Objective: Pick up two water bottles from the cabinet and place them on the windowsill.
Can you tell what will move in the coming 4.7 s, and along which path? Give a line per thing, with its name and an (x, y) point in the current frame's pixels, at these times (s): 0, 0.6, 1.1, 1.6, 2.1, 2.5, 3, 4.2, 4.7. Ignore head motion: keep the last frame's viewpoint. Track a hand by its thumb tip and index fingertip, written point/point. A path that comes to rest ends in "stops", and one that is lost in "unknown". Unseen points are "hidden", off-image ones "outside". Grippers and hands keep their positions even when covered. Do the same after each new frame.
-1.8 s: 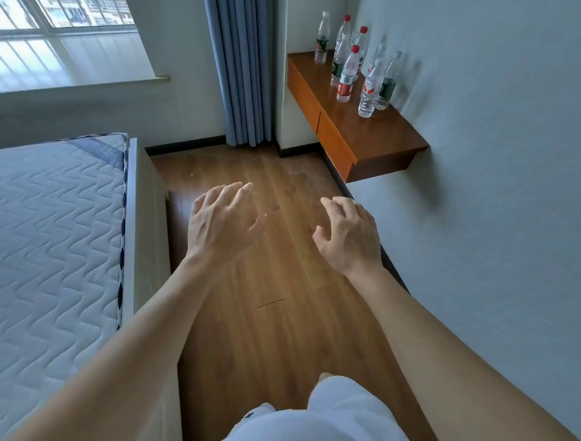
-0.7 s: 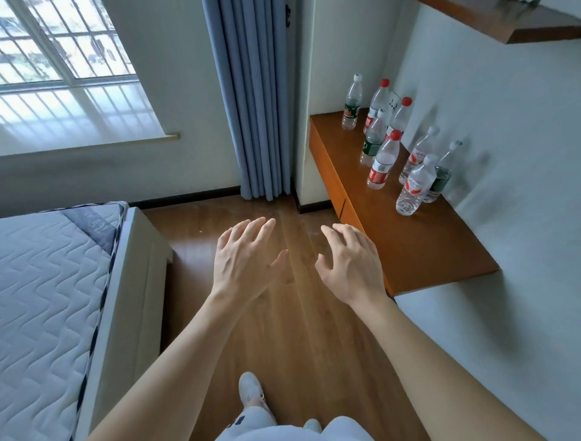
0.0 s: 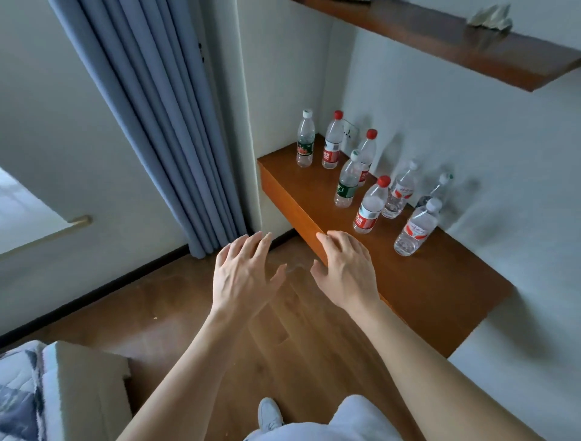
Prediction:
red-capped bottle with red label: (371, 206) (371, 206) (371, 206) (374, 204) (376, 208) (395, 176) (346, 146) (27, 256) outside
white-capped clear bottle with red lettering: (418, 228) (418, 228) (418, 228) (422, 227) (421, 232) (443, 203) (395, 158) (105, 207) outside
left hand: (282, 265)/(266, 236) (353, 224)/(345, 200) (371, 213)/(359, 190) (386, 212)/(370, 190) (389, 213)/(378, 195) (415, 177)/(404, 161) (367, 144)/(353, 129) (50, 233)/(3, 241) outside
right hand: (313, 262)/(321, 236) (398, 257)/(417, 240) (417, 238)/(443, 231) (403, 220)/(430, 220) (405, 220)/(432, 222) (425, 187)/(460, 186) (374, 150)/(401, 138) (81, 221)/(90, 192) outside

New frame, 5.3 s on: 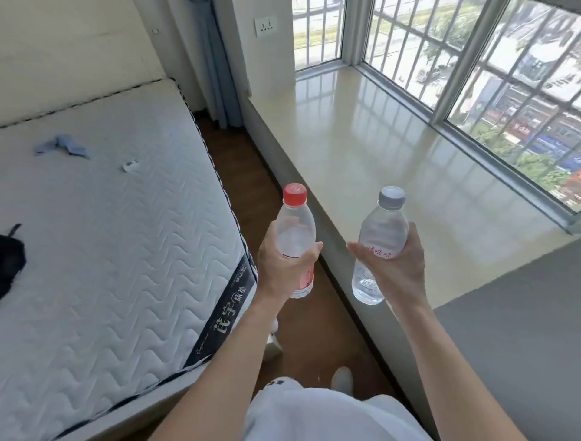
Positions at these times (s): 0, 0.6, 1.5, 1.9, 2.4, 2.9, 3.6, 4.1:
red-capped bottle with red label: (296, 241) (265, 167) (197, 68) (204, 28) (232, 11) (270, 19) (310, 75) (320, 82)
white-capped clear bottle with red lettering: (379, 246) (324, 158) (242, 68) (239, 28) (254, 12) (285, 10) (320, 77) (330, 82)
left hand: (322, 245)/(299, 222) (285, 167)/(260, 150) (210, 66)/(195, 60) (217, 31)/(202, 20) (239, 12)/(234, 6) (273, 20)/(273, 9) (311, 74)/(312, 71) (320, 84)/(321, 79)
right hand: (348, 245)/(381, 231) (304, 159)/(322, 147) (227, 68)/(239, 60) (226, 25)/(238, 23) (244, 14)/(255, 11) (279, 15)/(293, 16) (315, 81)/(326, 82) (323, 85)/(335, 87)

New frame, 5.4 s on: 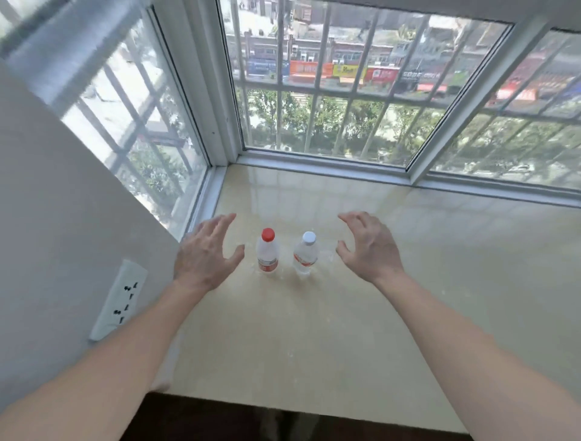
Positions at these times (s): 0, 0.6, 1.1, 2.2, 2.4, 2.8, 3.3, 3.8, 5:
left hand: (244, 246)/(231, 216) (274, 199)/(257, 145) (430, 227)/(425, 163) outside outside unknown
right hand: (341, 244)/(343, 222) (357, 206)/(364, 169) (507, 261)/(530, 223) outside unknown

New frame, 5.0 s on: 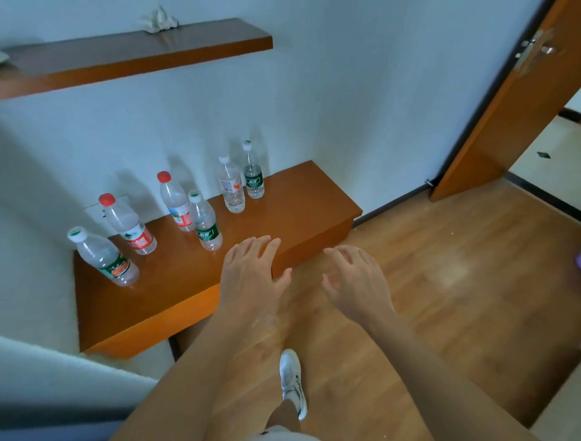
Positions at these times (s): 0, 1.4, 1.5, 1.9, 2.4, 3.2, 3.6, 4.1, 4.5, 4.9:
green-label bottle with white and green cap: (206, 223) (206, 223) (206, 223) (200, 216) (193, 206) (164, 182) (144, 247) (232, 431) outside hidden
white-capped bottle with red and white label: (231, 185) (231, 185) (231, 185) (229, 183) (221, 181) (199, 168) (168, 204) (185, 337) outside hidden
left hand: (289, 267)/(275, 240) (217, 228)/(182, 229) (218, 223)/(180, 223) (217, 213)/(190, 210) (207, 197)/(176, 195) (180, 166)/(144, 169) (157, 221)/(119, 241) (219, 387)/outside outside unknown
right hand: (320, 276)/(327, 252) (236, 193)/(241, 172) (233, 195)/(239, 172) (223, 197)/(230, 178) (209, 187)/(217, 175) (187, 177)/(185, 158) (164, 222)/(142, 194) (204, 364)/(155, 352) outside unknown

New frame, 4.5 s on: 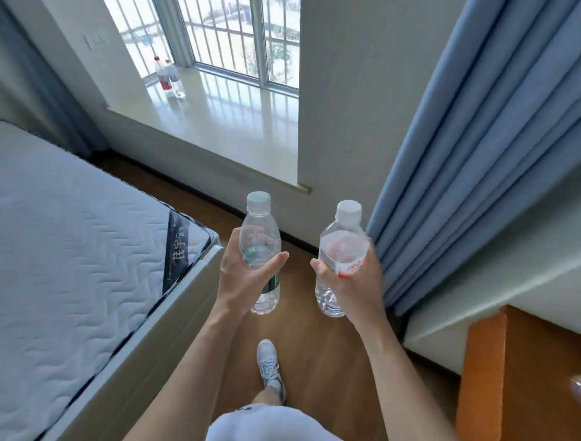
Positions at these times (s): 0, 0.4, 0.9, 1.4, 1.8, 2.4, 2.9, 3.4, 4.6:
green-label bottle with white and green cap: (261, 253) (208, 163) (192, 124) (194, 75) (168, 70) (83, 51) (60, 46) (45, 17) (132, 22)
white-capped bottle with red and white label: (340, 258) (268, 165) (242, 127) (231, 75) (200, 69) (123, 48) (91, 40) (71, 15) (152, 35)
left hand: (288, 254)/(265, 233) (230, 166)/(211, 155) (210, 130)/(190, 117) (206, 81)/(188, 70) (180, 73)/(160, 68) (95, 54)/(80, 54) (76, 54)/(58, 46) (61, 26)/(46, 19) (141, 34)/(146, 33)
right hand: (312, 264)/(341, 238) (249, 175)/(275, 156) (226, 137)/(245, 123) (221, 89)/(230, 79) (193, 84)/(197, 74) (120, 63)/(124, 53) (90, 54)/(93, 46) (69, 27)/(75, 23) (151, 46)/(160, 43)

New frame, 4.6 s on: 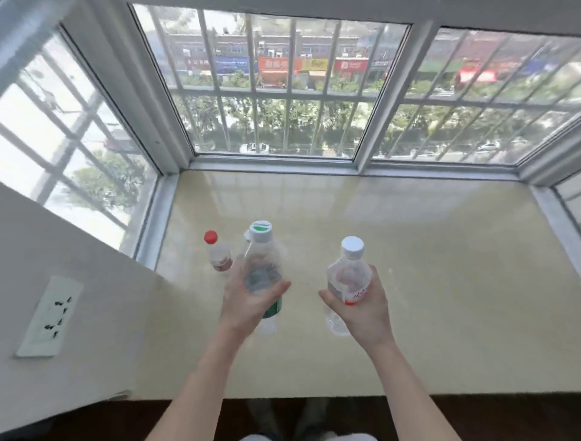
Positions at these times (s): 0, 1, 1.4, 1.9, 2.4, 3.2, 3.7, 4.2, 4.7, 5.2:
green-label bottle with white and green cap: (263, 275) (302, 243) (304, 249) (307, 250) (307, 253) (307, 253) (307, 253) (307, 253) hidden hidden
white-capped bottle with red and white label: (348, 285) (336, 246) (341, 251) (343, 250) (343, 252) (343, 252) (343, 252) (343, 252) (343, 252) hidden
left hand: (291, 285)/(274, 260) (313, 255)/(298, 242) (313, 265)/(298, 249) (315, 268)/(297, 246) (298, 301)/(283, 282) (337, 219)/(314, 172) (387, 221)/(370, 165) outside outside outside
right hand: (319, 295)/(344, 276) (321, 257)/(333, 244) (325, 263)/(337, 250) (326, 265)/(343, 246) (352, 290)/(357, 270) (370, 218)/(380, 186) (436, 229)/(451, 199) outside outside outside

